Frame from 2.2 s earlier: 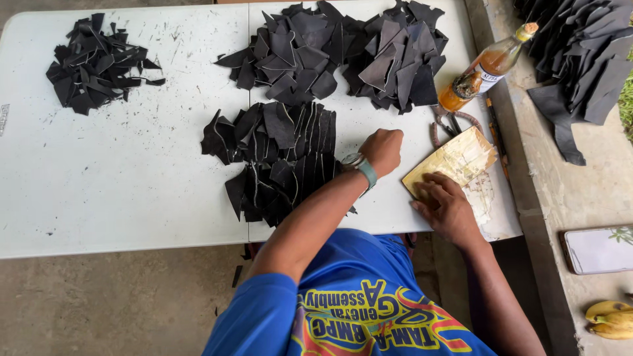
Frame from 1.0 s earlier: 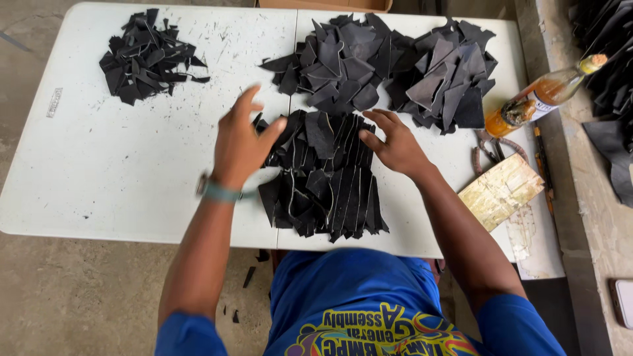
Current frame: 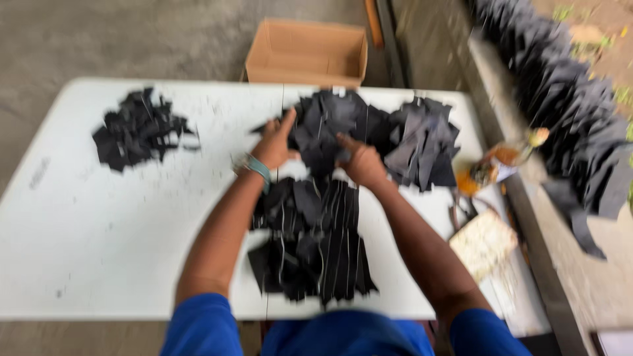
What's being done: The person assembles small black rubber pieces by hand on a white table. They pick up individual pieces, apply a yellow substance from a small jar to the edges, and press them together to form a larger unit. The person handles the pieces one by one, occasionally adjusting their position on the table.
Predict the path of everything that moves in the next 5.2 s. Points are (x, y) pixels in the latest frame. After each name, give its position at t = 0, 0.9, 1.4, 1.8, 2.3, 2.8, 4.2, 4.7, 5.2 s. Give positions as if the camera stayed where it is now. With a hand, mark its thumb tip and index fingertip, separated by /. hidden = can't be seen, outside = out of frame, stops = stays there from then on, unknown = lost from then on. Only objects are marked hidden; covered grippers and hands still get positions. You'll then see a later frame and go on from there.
yellow stained rectangular board: (483, 244) (483, 244) (483, 244) (483, 244) (483, 244) (467, 241) (404, 237) stops
row of black rubber pieces with a flat piece on top: (308, 205) (312, 191) (313, 166) (303, 174) stops
fanned stack of black rubber pieces: (312, 265) (312, 265) (312, 265) (312, 265) (297, 230) (292, 211) (305, 230) (307, 226) (298, 233)
left hand: (304, 156)/(295, 100) (302, 214)/(306, 172) (298, 187)/(296, 138) (291, 225)/(271, 156) (285, 266)/(279, 215) (274, 245)/(257, 221) (319, 209)/(313, 212) (291, 227)/(268, 188) (313, 288)/(310, 221)
right hand: (336, 159)/(339, 127) (339, 212)/(356, 169) (345, 179)/(360, 155) (355, 303)/(360, 237) (323, 277)/(324, 218) (463, 263)/(449, 223) (346, 220)/(346, 204) (350, 230)/(359, 209) (336, 241)/(349, 215)

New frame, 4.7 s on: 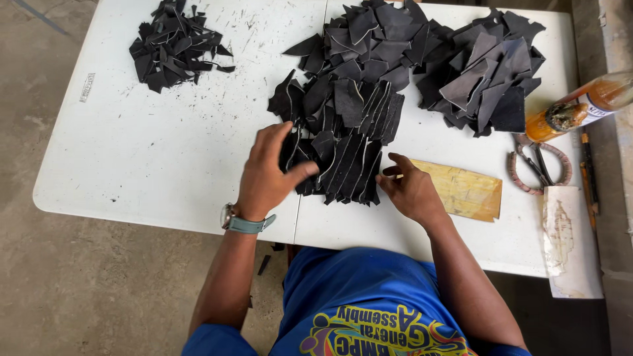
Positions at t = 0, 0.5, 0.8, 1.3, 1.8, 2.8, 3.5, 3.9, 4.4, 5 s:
fanned stack of black rubber pieces: (333, 168) (323, 176) (326, 174) (302, 140) (254, 115) (331, 167) (322, 163) (329, 161) (324, 179) (322, 175)
left hand: (317, 168)/(293, 126) (337, 231)/(337, 164) (339, 201)/(346, 164) (299, 161)/(293, 137) (245, 130)/(256, 109) (329, 148)/(337, 153) (310, 161)/(325, 157) (336, 150)/(335, 152) (330, 175)/(317, 148) (345, 196)/(342, 154)
right hand: (379, 176)/(391, 154) (363, 187)/(379, 161) (363, 189)/(368, 168) (334, 183)/(341, 131) (291, 164)/(296, 124) (314, 211)/(315, 194) (358, 184)/(355, 172) (314, 198)/(316, 192) (370, 218)/(368, 194) (372, 180)/(349, 159)

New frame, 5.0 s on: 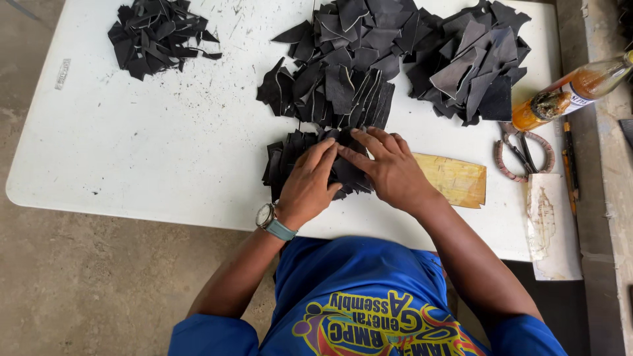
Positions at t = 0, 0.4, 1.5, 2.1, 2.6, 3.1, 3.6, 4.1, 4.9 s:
fanned stack of black rubber pieces: (318, 165) (317, 155) (315, 161) (331, 171) (343, 161) stops
broad triangular black rubber piece: hidden (373, 181) (379, 181) (383, 183) (373, 191) (374, 173) (417, 157) (448, 166) (446, 170)
narrow pointed black rubber piece: hidden hidden (357, 143) (358, 149) (340, 163) (320, 170) (381, 191) (400, 172) (409, 173)
left hand: (342, 186)/(339, 142) (348, 184)/(342, 156) (354, 161)/(345, 134) (357, 164)/(351, 148) (330, 157)/(318, 157) (307, 153)/(295, 147) (382, 174)/(376, 155) (402, 161)/(410, 142) (411, 161)/(411, 149)
right hand: (371, 169)/(347, 147) (387, 186)/(385, 182) (381, 186)/(377, 176) (383, 184)/(373, 164) (373, 189)/(361, 174) (380, 166)/(363, 157) (416, 167)/(417, 163) (460, 165)/(473, 146) (461, 169)/(471, 161)

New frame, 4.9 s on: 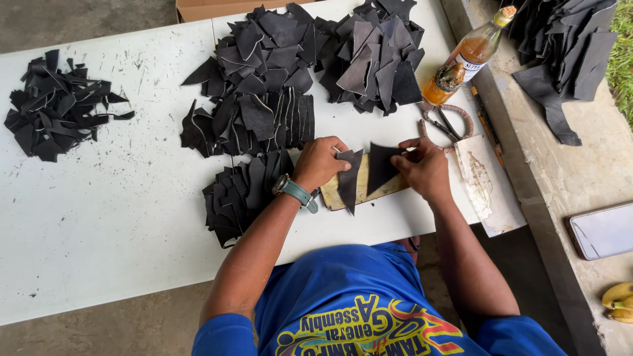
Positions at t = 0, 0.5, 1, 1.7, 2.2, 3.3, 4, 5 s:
broad triangular black rubber piece: (382, 165) (381, 176) (378, 174) (378, 172) (377, 174) (386, 152) (382, 141) (393, 156)
right hand: (394, 161)/(401, 151) (396, 166)/(396, 158) (392, 167)/(396, 158) (392, 166)/(398, 157) (392, 166)/(399, 156) (383, 134)/(374, 126) (383, 123)/(371, 113) (379, 145)/(373, 141)

